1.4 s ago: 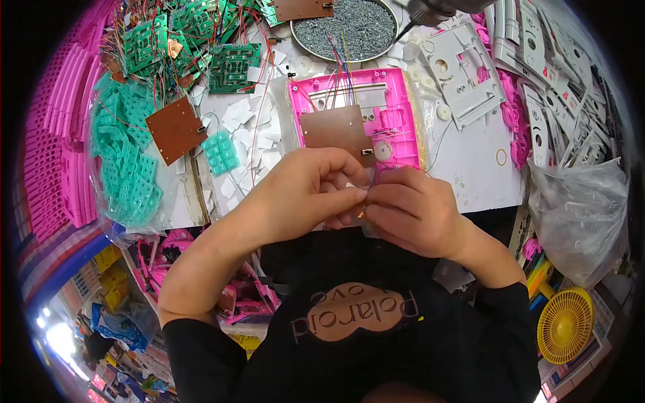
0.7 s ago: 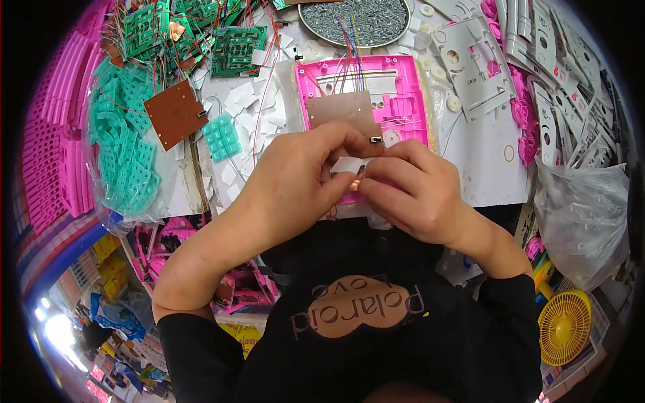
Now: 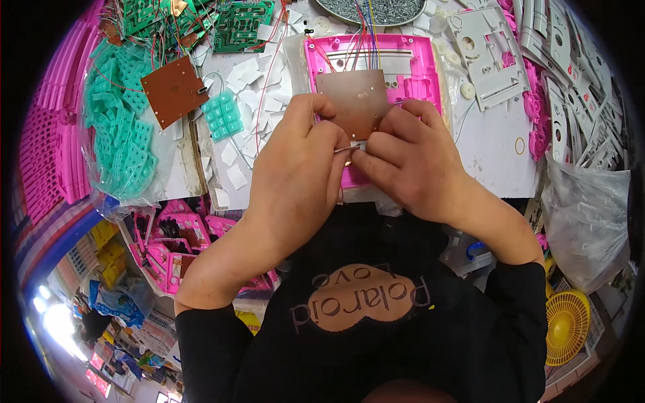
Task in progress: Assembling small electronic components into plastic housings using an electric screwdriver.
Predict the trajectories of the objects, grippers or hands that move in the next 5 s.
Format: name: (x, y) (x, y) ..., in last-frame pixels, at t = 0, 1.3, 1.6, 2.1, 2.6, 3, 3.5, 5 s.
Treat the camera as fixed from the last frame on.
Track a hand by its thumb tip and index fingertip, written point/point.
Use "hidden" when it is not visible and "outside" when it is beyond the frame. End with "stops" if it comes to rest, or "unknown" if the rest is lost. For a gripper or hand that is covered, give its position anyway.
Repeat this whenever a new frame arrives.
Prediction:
small switch with red wires: hidden hidden (296, 148) (288, 135) (309, 85) (399, 151) hidden (422, 181)
left hand: (337, 151)/(337, 141) (314, 169)/(308, 177) (335, 128)/(328, 137) (325, 121)/(339, 131) (318, 129)/(317, 109) (359, 161)/(368, 144) (330, 187)/(344, 155) (383, 212)/(409, 181)
right hand: (376, 173)/(367, 158) (385, 173)/(356, 147) (387, 179)/(347, 147) (388, 183)/(364, 145) (373, 199)/(351, 151) (407, 155)/(393, 124) (425, 188)/(422, 174) (447, 155)/(450, 124)

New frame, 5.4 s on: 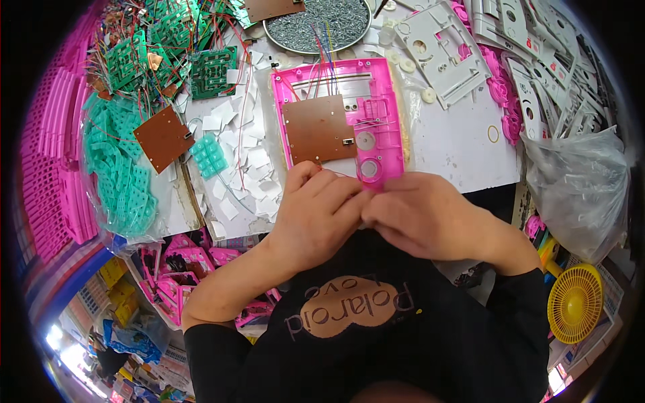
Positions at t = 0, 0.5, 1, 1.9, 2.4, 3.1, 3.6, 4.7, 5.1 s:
left hand: (356, 215)/(371, 191) (345, 233)/(382, 218) (307, 79)/(300, 67) (315, 75)/(316, 69) (335, 96)/(333, 92) (349, 104)/(345, 100) (347, 89)/(337, 84) (352, 98)/(350, 93) (331, 160)/(325, 139)
right hand: (383, 225)/(375, 215) (365, 94)/(375, 92) (340, 108)/(342, 100) (365, 102)/(366, 95) (365, 144)/(370, 136) (382, 123)/(383, 118) (366, 108)/(366, 96) (374, 132)/(360, 108) (377, 170)/(381, 152)

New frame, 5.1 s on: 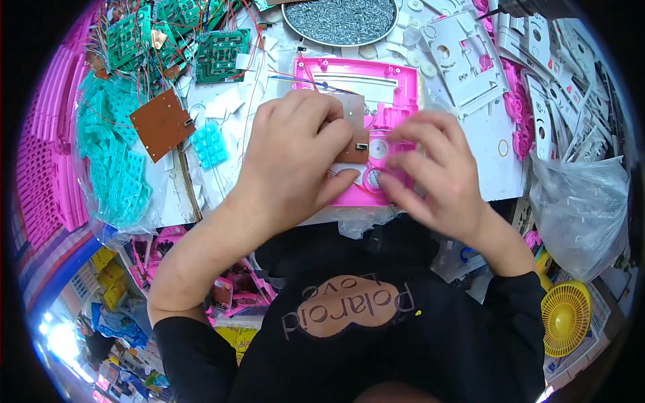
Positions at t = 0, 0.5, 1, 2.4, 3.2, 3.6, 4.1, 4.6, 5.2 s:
left hand: (343, 160)/(341, 138) (333, 157)/(337, 136) (327, 155)/(329, 147) (314, 152)/(323, 139) (292, 181)/(320, 156) (299, 184)/(319, 157) (303, 190)/(323, 159) (312, 190)/(328, 156) (326, 199)/(341, 153)
right hand: (390, 175)/(397, 158) (381, 180)/(383, 169) (380, 149)/(374, 134) (372, 138)/(351, 107) (373, 175)/(374, 162) (376, 166)/(371, 153) (378, 164)/(373, 151) (393, 160)/(392, 146) (395, 168)/(390, 152)

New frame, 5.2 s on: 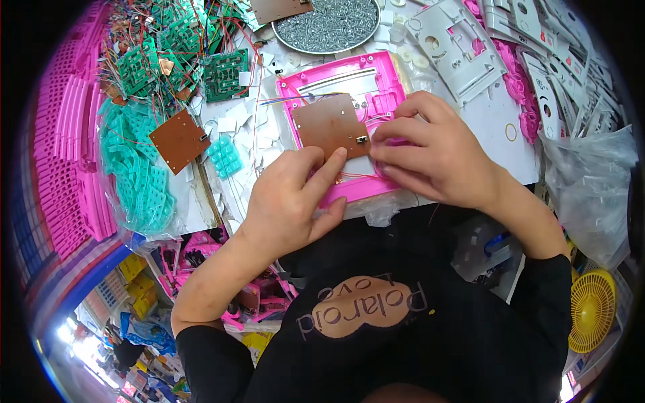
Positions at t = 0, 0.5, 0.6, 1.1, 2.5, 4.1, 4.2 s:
left hand: (335, 198)/(343, 153) (278, 113)/(272, 98) (288, 128)/(283, 115) (284, 134)/(280, 117) (327, 112)/(325, 108) (315, 117)/(313, 103) (315, 117)/(313, 104)
right hand: (396, 163)/(388, 148) (330, 98)/(339, 88) (329, 101)/(335, 90) (301, 81)/(290, 72) outside (383, 136)/(351, 95) (384, 136)/(350, 96)

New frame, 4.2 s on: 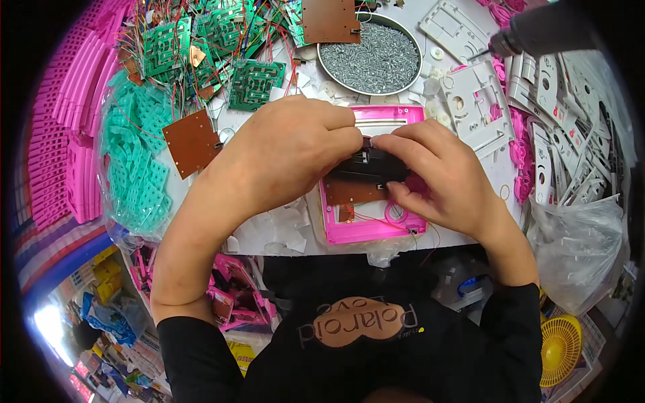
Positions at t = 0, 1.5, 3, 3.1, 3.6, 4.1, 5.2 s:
black plastic component: (371, 166) (363, 183) (359, 185) (359, 184) (378, 174) (372, 174) (381, 165)
gray electric screwdriver: (549, 30) (549, 30) (549, 30) (549, 30) (549, 30) (549, 30) (559, 200)
left hand: (342, 155)/(345, 144) (341, 171)/(344, 161) (354, 164)/(340, 161) (355, 156)/(343, 154) (364, 151)/(353, 143) (367, 59)/(365, 57) (373, 184)/(372, 179)
right hand: (400, 185)/(382, 145) (399, 194)/(378, 157) (402, 198)/(370, 166) (400, 194)/(372, 159) (395, 193)/(383, 137) (404, 190)/(396, 130) (541, 311)/(566, 178)

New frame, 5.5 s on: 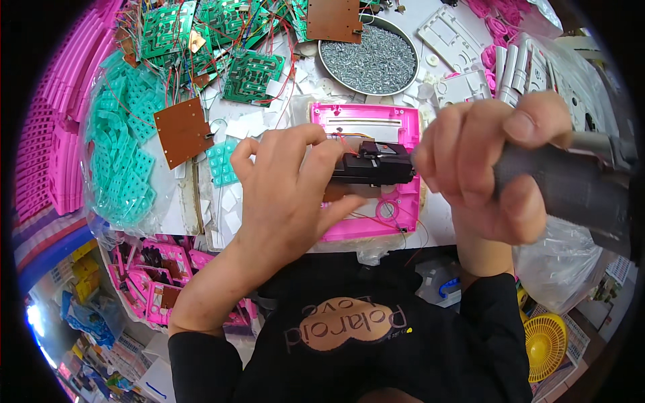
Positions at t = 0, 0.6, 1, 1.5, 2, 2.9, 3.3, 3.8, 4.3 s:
black plastic component: (367, 166) (367, 169) (366, 165) (376, 165) (368, 121) (367, 122) (367, 122) (367, 122) (379, 122)
gray electric screwdriver: (554, 184) (533, 186) (526, 181) (589, 84) (589, 84) (524, 31) (550, 67) (562, 137) (522, 82)
left hand: (357, 191)/(348, 154) (354, 194)/(349, 153) (354, 191)/(349, 154) (357, 192)/(353, 151) (357, 187)/(347, 124) (365, 65)/(358, 61) (386, 77)/(381, 75) (394, 137)/(392, 129) (373, 139)/(377, 115)
right hand: (523, 217)/(519, 105) (423, 187)/(435, 106) (393, 220)/(400, 71) (396, 202)/(390, 108) (389, 100)/(408, 106) outside (532, 55)/(496, 38) (551, 139)/(535, 53) (423, 74)/(437, 67)

